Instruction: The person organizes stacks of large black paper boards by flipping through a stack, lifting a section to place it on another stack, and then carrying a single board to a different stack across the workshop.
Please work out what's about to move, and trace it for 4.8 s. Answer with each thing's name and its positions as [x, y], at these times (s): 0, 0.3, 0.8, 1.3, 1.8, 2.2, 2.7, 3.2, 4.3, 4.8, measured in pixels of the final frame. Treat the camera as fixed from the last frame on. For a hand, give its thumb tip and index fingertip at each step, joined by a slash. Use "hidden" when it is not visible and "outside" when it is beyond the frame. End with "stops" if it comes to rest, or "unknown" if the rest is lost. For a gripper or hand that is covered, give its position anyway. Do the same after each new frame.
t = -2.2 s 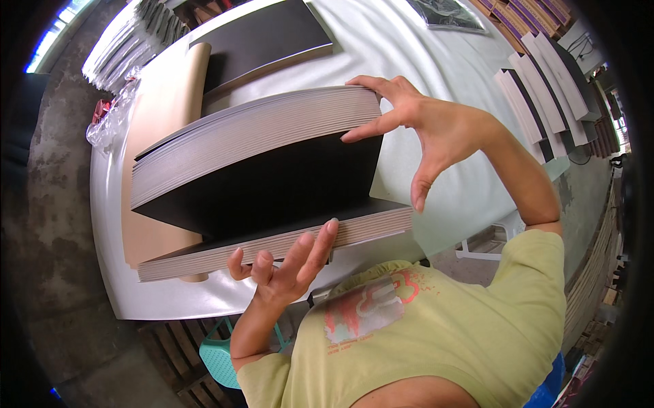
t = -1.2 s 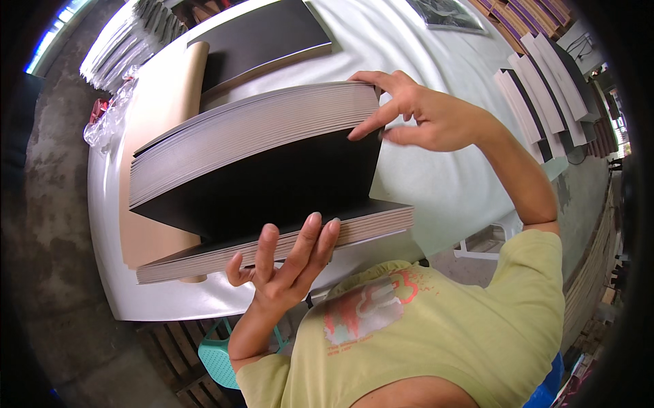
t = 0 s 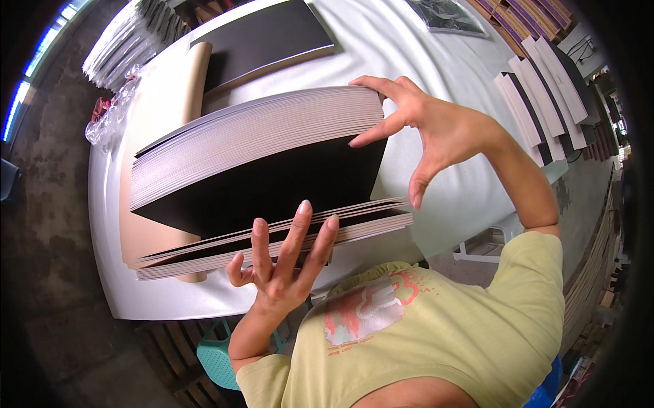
thick stack of black paper boards: [262, 155] [260, 150] [258, 153] [256, 162] [325, 106] [457, 112] [454, 139] [451, 153] [487, 136] [486, 124]
stack of black paper boards: [276, 243] [274, 245] [273, 241] [268, 244] [268, 198] [296, 170] [315, 183] stops
left hand: [308, 235]/[330, 219] [312, 236]/[329, 221] [317, 231]/[326, 213] [326, 228]/[334, 218] [319, 185]/[299, 154] [312, 111]/[299, 108] [386, 113]/[390, 89] [374, 112]/[379, 96] [467, 86]/[444, 87] [407, 92]/[383, 59]
right hand: [413, 200]/[364, 144] [395, 161]/[364, 146] [401, 173]/[372, 154] [372, 185]/[406, 79] [399, 138]/[416, 96] [507, 174]/[526, 154] [488, 210]/[504, 194] [469, 230]/[491, 213] [511, 176]/[501, 180] [539, 188]/[530, 186]

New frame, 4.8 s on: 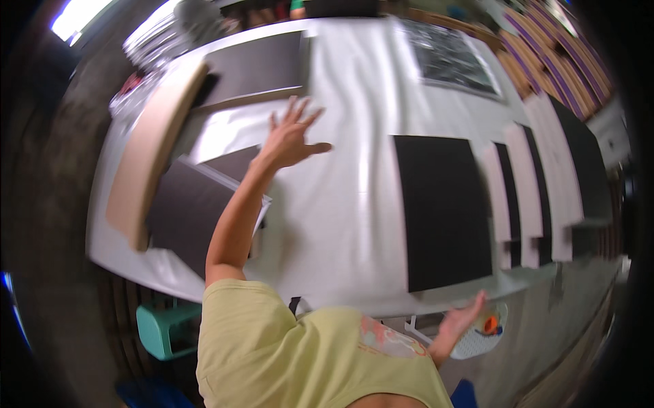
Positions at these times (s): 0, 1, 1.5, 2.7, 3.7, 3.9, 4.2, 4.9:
stack of black paper boards: [199, 214] [180, 221] [189, 224] [155, 222] [142, 220] [142, 217] [142, 208] [139, 213]
left hand: [324, 152]/[311, 113] [161, 223]/[166, 218] [180, 233]/[182, 226] [116, 234]/[131, 209] [204, 271]/[179, 223] [202, 269]/[183, 226] stops
right hand: [481, 293]/[478, 285] [256, 186]/[256, 192] [279, 197]/[280, 202] [215, 269]/[252, 193] [208, 234]/[223, 209] [208, 227]/[223, 205] [225, 212]/[216, 200] [222, 232]/[212, 207]

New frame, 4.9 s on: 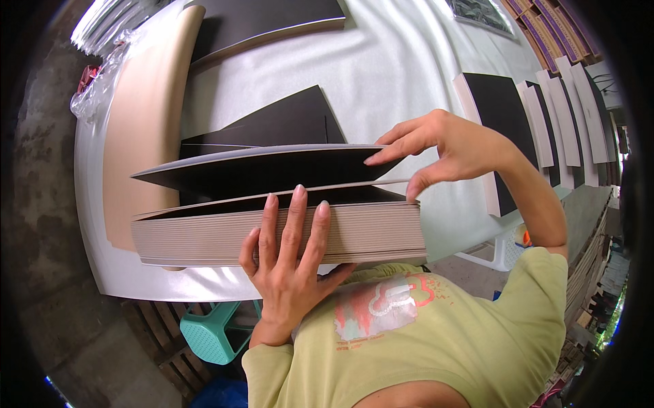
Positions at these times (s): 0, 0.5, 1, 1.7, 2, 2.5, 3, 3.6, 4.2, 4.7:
stack of black paper boards: [278, 212] [280, 208] [280, 205] [282, 204] [282, 202] [281, 197] [280, 203] [280, 208] [278, 207] [279, 201]
left hand: [351, 256]/[321, 206] [347, 260]/[323, 208] [343, 263]/[325, 213] [335, 262]/[325, 213] [335, 261]/[325, 211] [340, 262]/[327, 215] [337, 262]/[324, 216] [343, 261]/[327, 211] [335, 260]/[324, 212] [338, 254]/[332, 215]
right hand: [409, 196]/[375, 164] [408, 197]/[373, 150] [407, 182]/[376, 150] [410, 198]/[378, 146] [420, 211]/[375, 142] [415, 189]/[376, 143] [418, 147]/[404, 146] [416, 196]/[396, 165] [407, 187]/[383, 130] [404, 172]/[383, 162]

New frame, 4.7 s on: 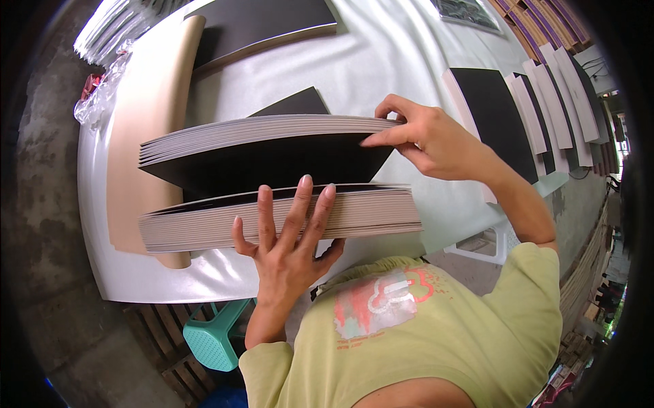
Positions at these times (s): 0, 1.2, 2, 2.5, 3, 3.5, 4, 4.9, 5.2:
left hand: [336, 237]/[328, 193] [336, 241]/[328, 196] [335, 248]/[336, 203] [329, 249]/[337, 210] [327, 247]/[337, 211] [324, 254]/[340, 214] [329, 255]/[340, 213] [330, 257]/[341, 220] [329, 265]/[341, 219]
right hand: [393, 152]/[373, 143] [404, 177]/[372, 141] [402, 185]/[368, 139] [402, 200]/[372, 147] [402, 151]/[381, 146] [399, 186]/[370, 138] [396, 187]/[374, 146] [397, 189]/[370, 146] [390, 175]/[371, 154]

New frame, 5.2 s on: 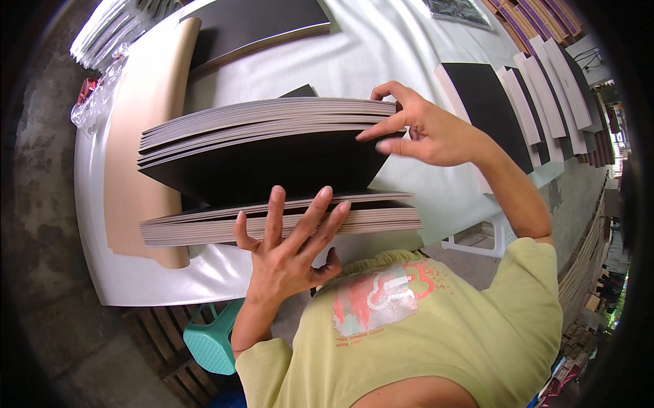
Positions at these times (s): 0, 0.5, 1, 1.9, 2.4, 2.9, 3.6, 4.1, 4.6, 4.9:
right hand: [387, 161]/[368, 142] [403, 193]/[365, 140] [395, 177]/[372, 153] [406, 213]/[365, 154] [405, 163]/[385, 166] [405, 190]/[376, 156] [405, 212]/[371, 154] [393, 180]/[371, 154] [405, 200]/[370, 151] [402, 179]/[378, 159]

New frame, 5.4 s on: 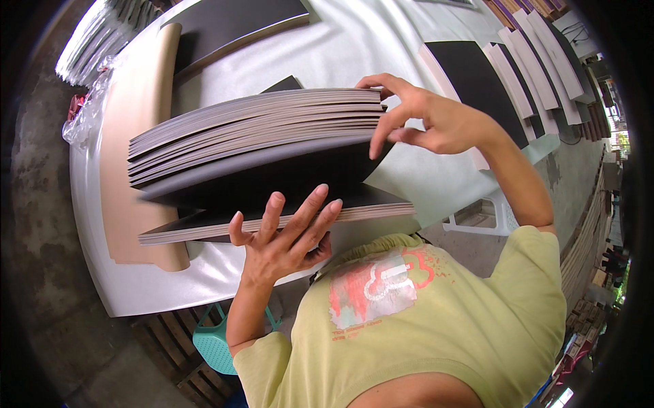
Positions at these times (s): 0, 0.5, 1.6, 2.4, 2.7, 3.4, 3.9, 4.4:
left hand: [321, 227]/[334, 200] [322, 218]/[329, 211] [325, 227]/[337, 221] stops
right hand: [403, 161]/[373, 148] [406, 200]/[361, 142] [406, 172]/[363, 143] [407, 174]/[370, 146] [400, 173]/[370, 148] [414, 157]/[367, 152] [409, 209]/[359, 151] [398, 180]/[371, 153]

